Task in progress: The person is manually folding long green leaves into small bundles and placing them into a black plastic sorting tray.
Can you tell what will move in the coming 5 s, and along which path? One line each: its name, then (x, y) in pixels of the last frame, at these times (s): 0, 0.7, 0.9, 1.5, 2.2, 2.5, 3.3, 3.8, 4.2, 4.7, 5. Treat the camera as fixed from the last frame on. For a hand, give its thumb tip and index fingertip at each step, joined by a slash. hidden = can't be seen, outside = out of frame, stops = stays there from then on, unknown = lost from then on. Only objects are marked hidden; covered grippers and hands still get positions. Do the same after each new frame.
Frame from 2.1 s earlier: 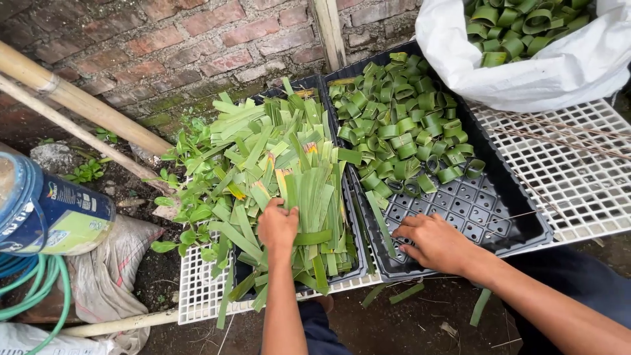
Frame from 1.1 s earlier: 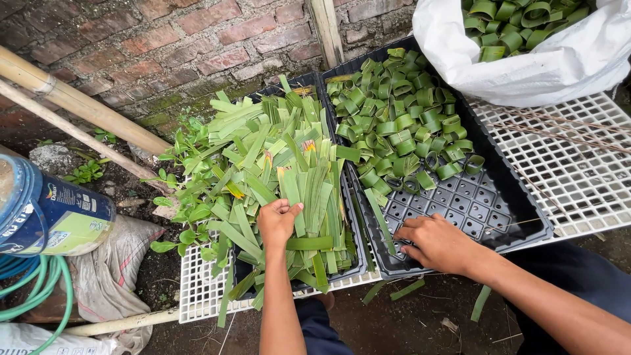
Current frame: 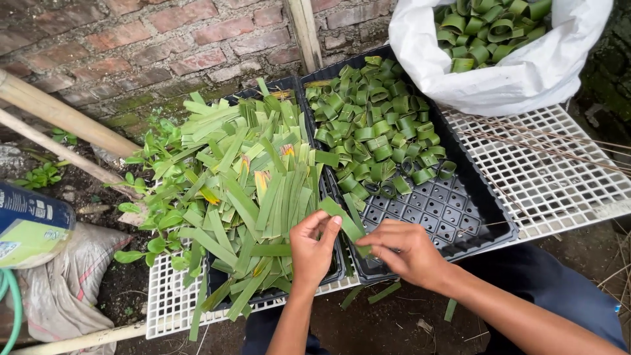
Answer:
green leaf strip: (344, 227) (374, 243) (369, 242) (369, 241) (371, 226) (370, 230) (371, 225) (365, 223) (370, 224) (350, 218) (345, 219)
thin brown stick: (490, 225) (490, 225) (490, 225) (490, 225) (490, 225) (490, 225) (490, 225) (490, 225) (490, 225) (490, 225) (480, 216)
left hand: (339, 217)/(340, 227) (355, 232)/(372, 229) (351, 231)/(368, 227) (354, 230)/(372, 226) (368, 238)/(368, 237) (364, 242)/(366, 245) (366, 238)/(368, 240) (363, 233)/(366, 236) (374, 235)/(375, 225) (353, 225)/(353, 216) (350, 228)/(354, 220)
right hand: (365, 247)/(355, 244) (369, 251)/(363, 252) (381, 246)/(359, 245) (370, 246)/(363, 249) (377, 236)/(370, 236) (377, 243)/(364, 224) (374, 240)/(373, 244) (370, 239)/(370, 238) (373, 233)/(376, 236) (367, 237)/(369, 231) (376, 247)/(382, 247)

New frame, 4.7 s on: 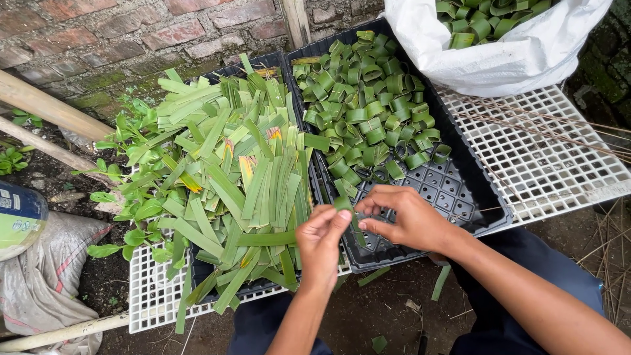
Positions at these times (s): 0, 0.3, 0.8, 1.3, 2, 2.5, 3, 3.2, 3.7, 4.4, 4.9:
green leaf strip: (343, 205) (339, 206) (346, 207) (354, 208) (356, 213) (357, 208) (361, 205) (362, 206) (361, 216) (361, 216) (360, 211)
thin brown stick: (486, 209) (480, 202) (470, 191) (480, 199) (472, 213) (476, 203) (477, 199) (476, 197) (471, 192) stops
left hand: (347, 212)/(347, 203) (345, 216)/(348, 208) (353, 217)/(353, 209) (361, 219)/(362, 208) (359, 220)/(363, 213) (361, 222)/(356, 205) (362, 219)/(364, 213) (362, 221)/(362, 214) (360, 227)/(362, 225) (357, 227)/(361, 223) (355, 222)/(361, 218)
right hand: (361, 225)/(364, 218) (369, 232)/(375, 233) (372, 214)/(370, 211) (373, 216)/(372, 212) (366, 221)/(367, 219) (368, 219)/(366, 206) (368, 217)/(366, 210) (368, 217)/(365, 212) (365, 226)/(366, 224) (374, 215)/(370, 219) (375, 211)/(374, 218)

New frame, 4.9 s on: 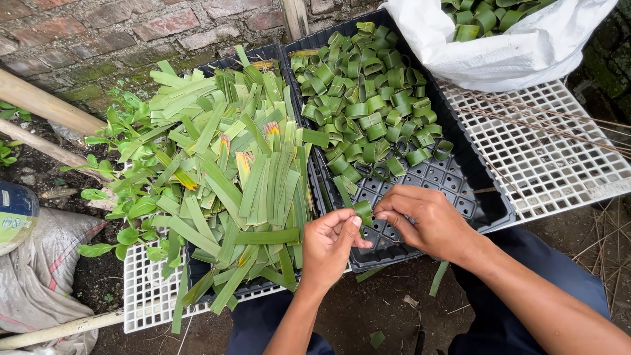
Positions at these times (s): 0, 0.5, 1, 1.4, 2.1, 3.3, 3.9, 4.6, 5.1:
green leaf strip: hidden hidden hidden hidden hidden (242, 171) (250, 182) (334, 211) (315, 204)
thin brown stick: (478, 191) (484, 197) (476, 203) (472, 212) (475, 220) (457, 195) (471, 208) stops
left hand: (356, 221)/(362, 217) (359, 219)/(365, 216) (363, 218)/(365, 214) (366, 225)/(368, 221) (362, 217)/(365, 213) (262, 195)/(249, 186) (250, 192)/(248, 189) (337, 211)/(330, 209) (315, 203)/(310, 206)
right hand: (377, 210)/(377, 218) (377, 215)/(378, 212) (374, 213)/(377, 209) (376, 213)/(376, 222) (377, 206)/(379, 213) (377, 211)/(379, 189) (382, 215)/(383, 200) (357, 243)/(349, 239) (360, 243)/(350, 217)

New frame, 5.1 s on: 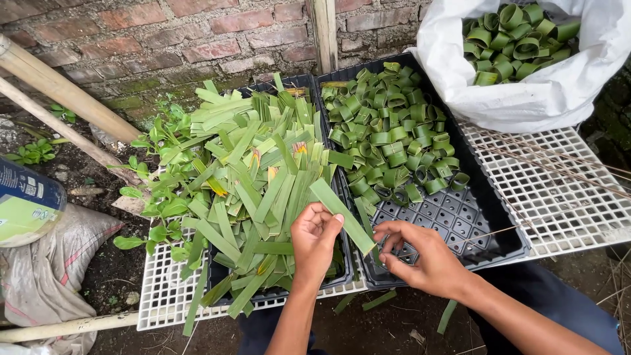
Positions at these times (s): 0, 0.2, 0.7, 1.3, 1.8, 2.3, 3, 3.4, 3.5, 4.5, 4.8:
green leaf strip: (342, 216) (344, 217) (332, 219) (341, 222) (349, 213) (337, 212) (348, 214) (345, 218) (345, 218) (358, 235) (368, 224)
left hand: (342, 215)/(337, 217) (343, 215)/(337, 222) (354, 219)/(356, 216) (365, 225)/(365, 221) (380, 233)/(374, 249) (372, 233)/(373, 237) (382, 236)/(385, 240) (383, 240)/(386, 243) (383, 239)/(388, 242) (354, 226)/(360, 229) (366, 234)/(372, 223)
right hand: (382, 256)/(373, 231) (378, 245)/(375, 252) (387, 234)/(387, 238) (380, 253)/(380, 247) (384, 242)/(392, 254) (405, 222)/(401, 234) (384, 243)/(396, 259) (385, 245)/(406, 260) (386, 245)/(403, 262) (385, 252)/(369, 251) (385, 242)/(382, 248)

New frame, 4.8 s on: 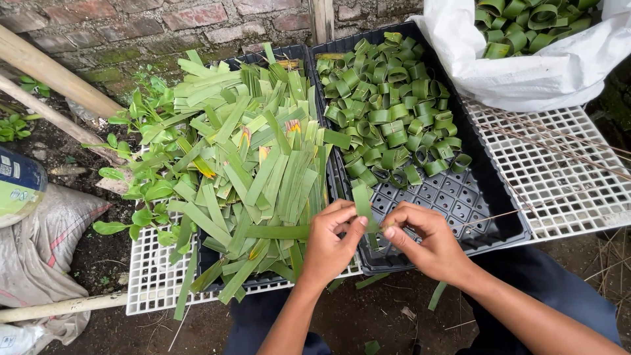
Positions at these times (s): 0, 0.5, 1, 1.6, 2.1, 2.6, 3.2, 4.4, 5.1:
green leaf strip: (365, 209) (376, 223) (384, 234) (380, 228) (380, 216) (380, 218) (382, 215) (386, 211) (369, 211)
left hand: (362, 220)/(369, 207) (368, 218)/(380, 201) (364, 222)/(387, 219) (364, 222)/(389, 216) (372, 223)/(377, 223) (372, 222)/(378, 228) (375, 220)/(382, 226) (391, 230)/(380, 203) (371, 218)/(374, 210)
right hand: (382, 228)/(380, 235) (384, 229)/(390, 243) (390, 232)/(391, 242) (387, 233)/(382, 240) (386, 226)/(383, 230) (388, 231)/(377, 204) (385, 230)/(377, 225) (391, 222)/(393, 226) (394, 230)/(387, 218)

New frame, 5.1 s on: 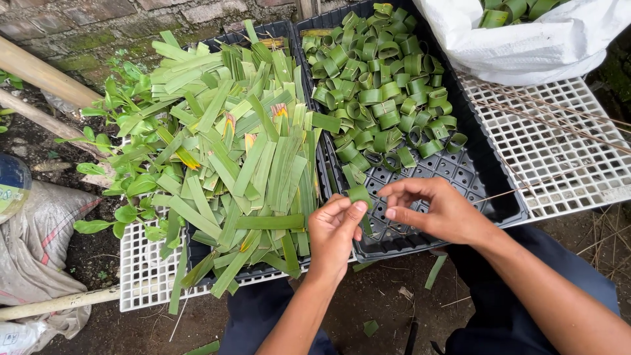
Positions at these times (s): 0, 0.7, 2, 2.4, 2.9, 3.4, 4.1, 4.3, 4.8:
green leaf strip: (360, 197) (355, 199) (366, 207) (368, 207) (369, 202) (372, 200) (370, 212) stops
thin brown stick: (491, 198) (494, 201) (484, 220) (476, 224) (497, 221) (506, 215) (501, 217) (498, 217) (511, 206)
left hand: (363, 204)/(366, 196) (359, 208)/(363, 203) (368, 215)/(369, 204) (367, 215)/(370, 206) (373, 213)/(373, 206) (370, 212)/(371, 204) (365, 219)/(368, 222) (366, 220)/(369, 225) (364, 215)/(367, 218)
right hand: (387, 217)/(379, 204) (402, 200)/(401, 199) (380, 219)/(382, 224) (377, 216)/(380, 223) (376, 217)/(376, 212) (379, 209)/(375, 208) (373, 220)/(371, 222) (373, 221)/(377, 224) (380, 216)/(380, 212)

